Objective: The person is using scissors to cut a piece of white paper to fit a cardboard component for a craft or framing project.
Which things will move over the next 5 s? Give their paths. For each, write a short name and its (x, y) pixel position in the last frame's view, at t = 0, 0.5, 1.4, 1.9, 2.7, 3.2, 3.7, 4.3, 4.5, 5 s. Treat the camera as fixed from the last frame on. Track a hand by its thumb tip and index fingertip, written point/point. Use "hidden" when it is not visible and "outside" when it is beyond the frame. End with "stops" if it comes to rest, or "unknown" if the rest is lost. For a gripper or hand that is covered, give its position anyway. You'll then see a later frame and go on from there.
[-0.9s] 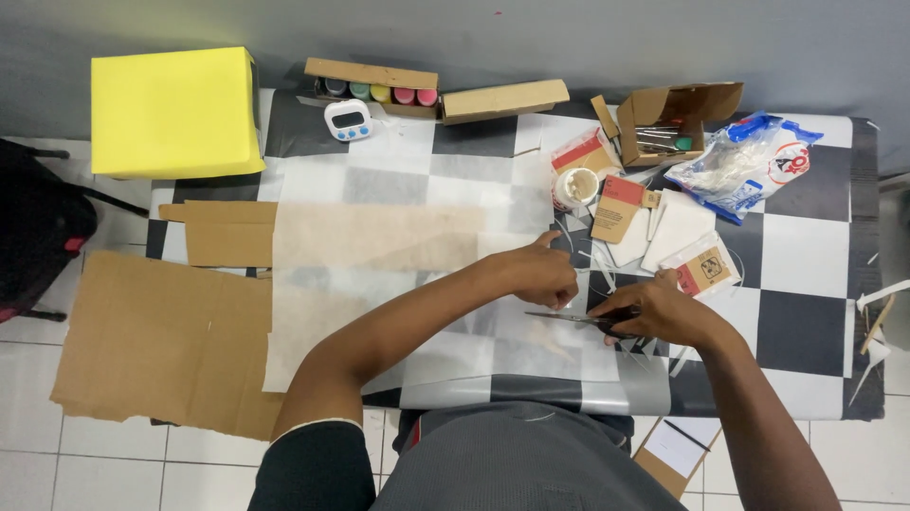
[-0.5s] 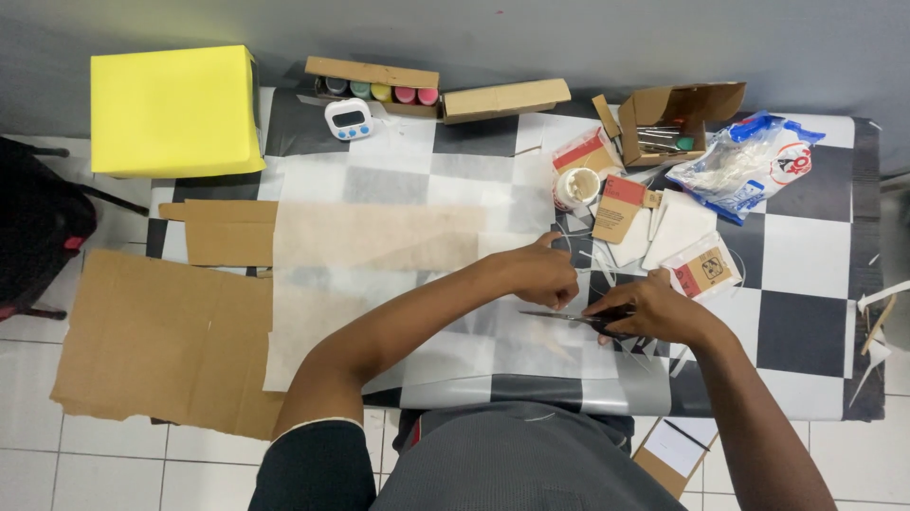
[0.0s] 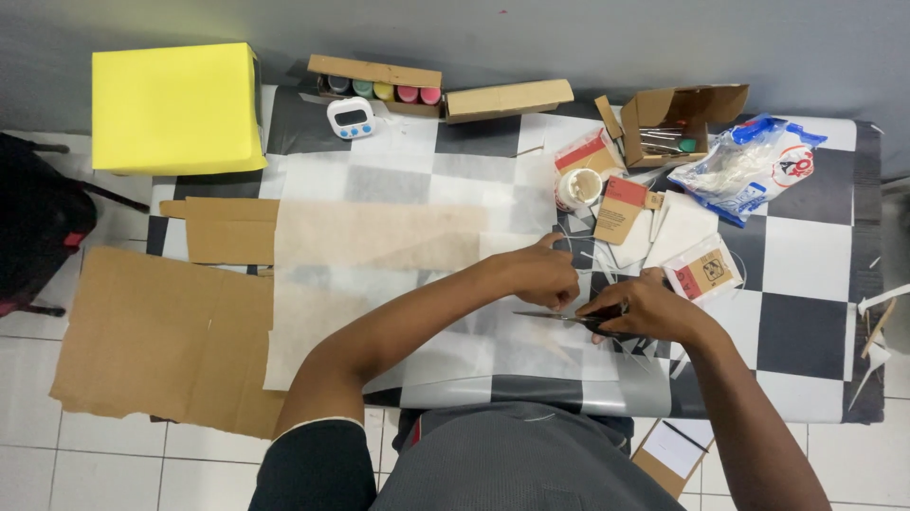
black-handled scissors: (577, 318) (571, 318) (566, 317) (564, 318) (559, 321) stops
left hand: (554, 309)/(555, 307) (555, 311)/(555, 308) (558, 310)/(558, 306) (559, 310)/(557, 309) (561, 312)/(562, 309) (563, 311)/(565, 307) (565, 312)/(562, 306) (569, 302)/(576, 303) (567, 272)/(581, 276) (556, 291)/(555, 285)
right hand: (592, 342)/(584, 318) (585, 342)/(576, 318) (578, 340)/(566, 313) (590, 338)/(595, 302) (587, 342)/(588, 297) (581, 345)/(587, 298) (580, 345)/(584, 299) (583, 344)/(586, 301) (587, 343)/(588, 304) (581, 346)/(582, 309)

